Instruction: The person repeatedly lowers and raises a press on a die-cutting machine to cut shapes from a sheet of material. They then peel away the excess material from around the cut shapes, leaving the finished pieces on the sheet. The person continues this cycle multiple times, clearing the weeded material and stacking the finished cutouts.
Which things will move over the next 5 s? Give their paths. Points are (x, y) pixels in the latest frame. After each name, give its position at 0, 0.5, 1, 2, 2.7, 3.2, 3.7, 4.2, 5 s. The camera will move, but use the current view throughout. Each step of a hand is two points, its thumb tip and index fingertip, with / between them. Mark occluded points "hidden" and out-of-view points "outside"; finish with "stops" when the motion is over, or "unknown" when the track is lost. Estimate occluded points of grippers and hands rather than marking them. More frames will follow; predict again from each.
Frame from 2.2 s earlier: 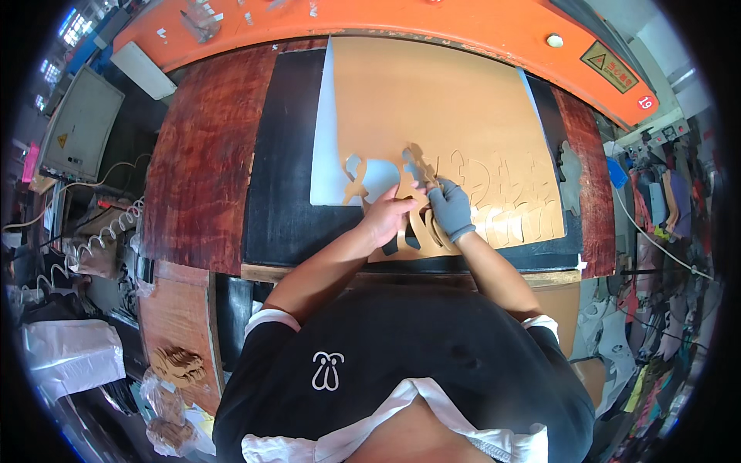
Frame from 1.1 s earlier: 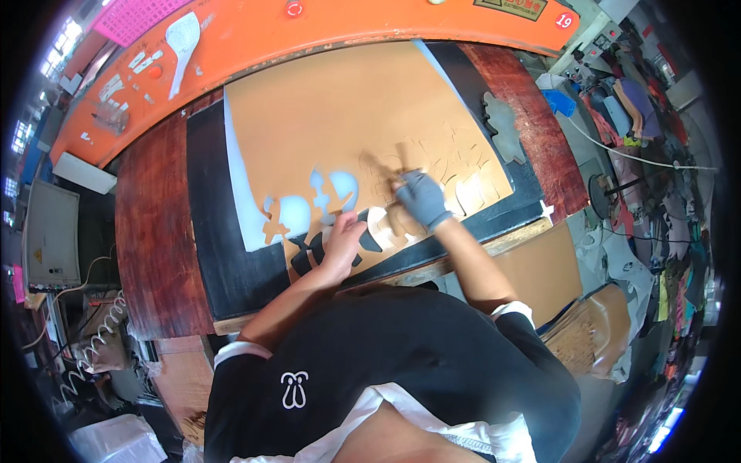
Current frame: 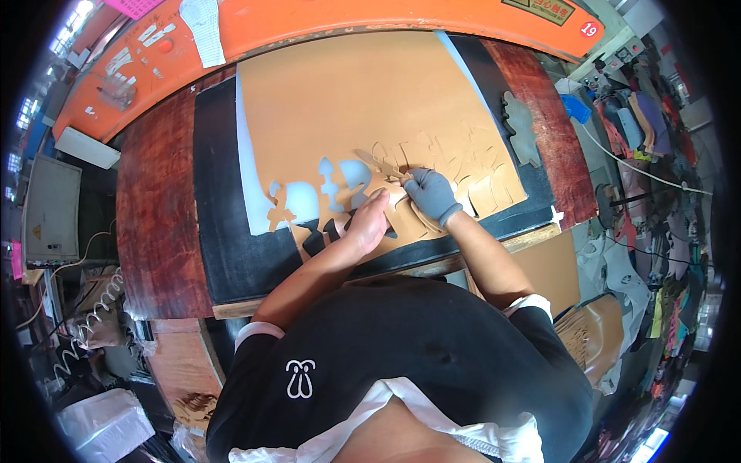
bunch of tan cutouts: (388, 171) (394, 174) (400, 164) (423, 159) (424, 163) (459, 177) (569, 190) (546, 153) (452, 159)
left hand: (383, 188)/(397, 186) (387, 184)/(400, 184) (350, 161)/(339, 136) (405, 198)/(414, 202) (416, 176)/(427, 174) (387, 162)/(377, 136) (409, 195)/(413, 177) (452, 196)/(453, 195) (445, 170)/(457, 172)
right hand: (401, 180)/(406, 183) (396, 190)/(402, 180) (414, 174)/(412, 175) (437, 176)/(441, 173) (431, 175)/(433, 177) (475, 170)/(469, 173) (579, 187)/(572, 181) (553, 156)/(544, 152) (453, 183)/(467, 168)

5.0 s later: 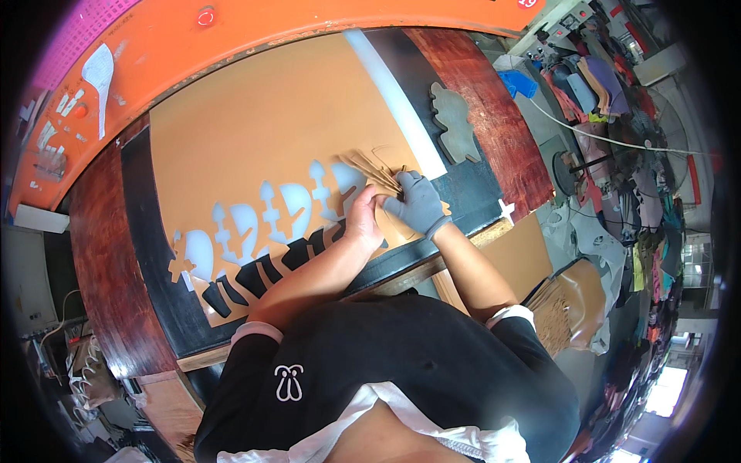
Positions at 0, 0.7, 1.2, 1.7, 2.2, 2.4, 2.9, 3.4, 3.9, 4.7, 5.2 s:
bunch of tan cutouts: (376, 174) (384, 168) (395, 163) (424, 147) (552, 165) (479, 146) (343, 249) (285, 272) (255, 269) (242, 277) (231, 282)
left hand: (371, 186)/(385, 185) (370, 181)/(387, 179) (368, 188)/(385, 187) (357, 174)/(344, 149) (365, 178)/(359, 149) (433, 196)/(422, 174) (306, 225)/(339, 205) (274, 253)/(302, 234) (267, 257)/(274, 248) (233, 275)/(250, 254) (224, 289)/(244, 270)
right hand: (380, 201)/(395, 180) (381, 187)/(395, 175) (398, 168)/(396, 176) (426, 160)/(418, 169) (562, 174)/(547, 158) (466, 169)/(457, 164) (377, 237)/(373, 206) (309, 244)/(301, 226) (283, 267)/(276, 245) (286, 230)/(276, 228) (281, 243)/(274, 230)

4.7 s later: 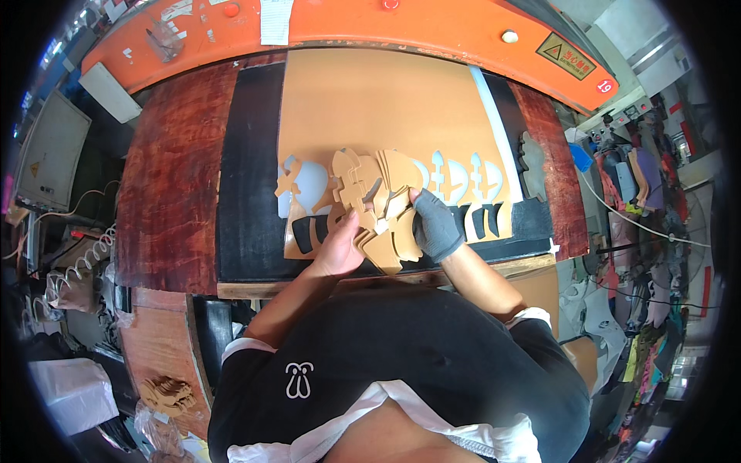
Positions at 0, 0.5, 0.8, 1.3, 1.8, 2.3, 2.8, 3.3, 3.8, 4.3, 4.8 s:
tan leather sheet: (391, 133) (391, 133) (391, 133) (391, 133) (391, 133) (391, 133) (391, 133) (395, 131) (390, 135) (407, 135) (405, 127)
bunch of tan cutouts: (377, 208) (368, 208) (366, 207) (368, 207) (371, 198) (304, 216) (200, 203) (174, 224) stops
gray metal cutting die: (533, 166) (533, 166) (533, 166) (533, 166) (533, 166) (533, 166) (533, 166) (533, 166) (533, 166) (547, 158) (536, 151)
left hand: (352, 210)/(372, 199) (342, 218)/(367, 209) (344, 217)/(365, 209) (346, 214)/(360, 205) (364, 228)/(374, 215) (313, 236)/(321, 225) (198, 215)/(200, 207) (164, 222)/(149, 215) (343, 218)/(331, 179) (290, 215)/(283, 178) (262, 240)/(267, 195)
right hand: (412, 192)/(400, 188) (406, 200)/(398, 189) (402, 199)/(395, 193) (396, 207)/(388, 193) (400, 197)/(392, 195) (333, 199)/(314, 200) (214, 179)/(209, 152) (464, 185)/(472, 171) (501, 204)/(510, 188) (538, 183)/(551, 176) (529, 161)/(545, 152)

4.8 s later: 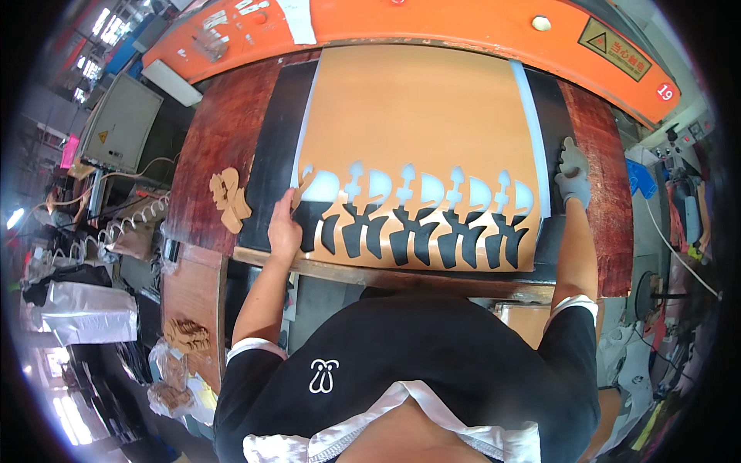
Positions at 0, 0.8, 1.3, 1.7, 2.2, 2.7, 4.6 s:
tan leather sheet: (419, 139) (398, 135) (392, 132) (391, 139) (394, 138) (394, 138) (406, 157)
gray metal cutting die: (571, 168) (352, 124) (305, 126) (316, 126) (318, 128) (319, 130) (324, 144)
left hand: (290, 220)/(295, 188) (313, 215)/(318, 197) (316, 222)/(326, 210) (313, 221)/(320, 217) (322, 153)/(325, 140) (320, 156)/(323, 143) (302, 239)/(303, 240)
right hand: (558, 178)/(580, 170) (375, 140)/(393, 117) (326, 137)/(349, 118) (331, 135)/(353, 125) (362, 174)/(372, 160) (361, 170)/(364, 165) (505, 260)/(514, 257)

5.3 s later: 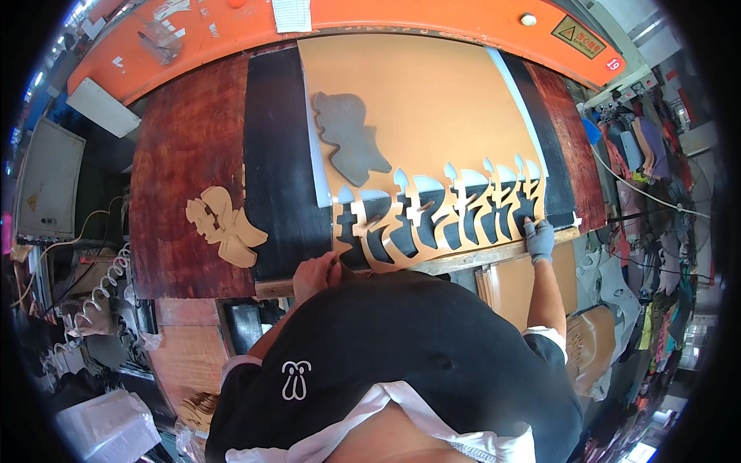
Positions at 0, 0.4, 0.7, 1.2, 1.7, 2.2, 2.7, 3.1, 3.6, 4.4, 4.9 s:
tan leather sheet: (419, 141) (430, 165) (466, 356) stops
gray metal cutting die: (348, 138) (348, 138) (348, 138) (348, 138) (348, 138) (348, 138) (348, 138) (348, 138) (372, 281) (425, 280) (421, 281)
sliding wooden press table with black mat: (279, 160) (280, 176) (283, 189) (290, 229) (274, 254) (272, 245) (304, 286) (319, 345) (326, 377) stops
left hand: (337, 267)/(334, 255) (335, 262)/(332, 256) (331, 257)/(329, 257) (310, 236)/(303, 247) (302, 226)/(299, 234) (304, 219)/(296, 228) (338, 305)/(331, 313) (363, 378)/(359, 386) (369, 367)/(365, 357) (369, 372)/(365, 362) (425, 376)/(430, 365)
right hand: (525, 220)/(532, 226) (537, 238)/(548, 234) (530, 233)/(541, 228) (551, 222)/(552, 217) (552, 183)/(549, 181) (539, 188)/(539, 188) (549, 247)/(549, 245) (412, 334)/(428, 302) (385, 367)/(400, 338) (450, 349)/(458, 324) (428, 350)/(449, 329)

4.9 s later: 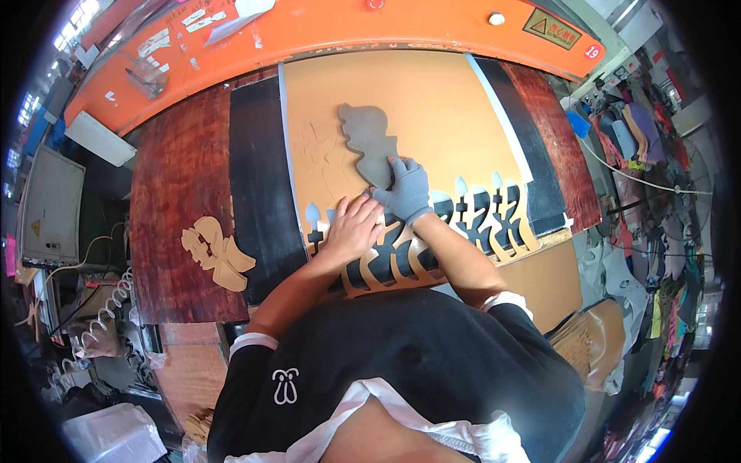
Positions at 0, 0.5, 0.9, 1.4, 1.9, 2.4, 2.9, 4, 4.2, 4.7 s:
gray metal cutting die: (369, 144) (364, 154) (364, 154) (364, 154) (364, 154) (364, 154) (364, 154) (416, 217) (442, 222) (429, 228)
sliding wooden press table with black mat: (259, 185) (259, 185) (257, 187) (265, 226) (277, 275) (274, 264) (287, 291) (310, 360) stops
left hand: (378, 229)/(379, 208) (380, 229)/(382, 208) (312, 261)/(305, 245) (297, 274)/(293, 285) (289, 268)/(288, 281) (289, 258)/(282, 271) (316, 310)/(308, 325) (394, 341)/(389, 326) stops
right hand: (375, 189)/(392, 157) (439, 184)/(447, 172) (468, 252)/(472, 251) (463, 242)/(466, 235) (541, 184)/(536, 184) (520, 204)/(522, 207) (530, 245)/(530, 246) (455, 321)/(459, 294) (458, 319)/(480, 293) (473, 309)/(479, 286)

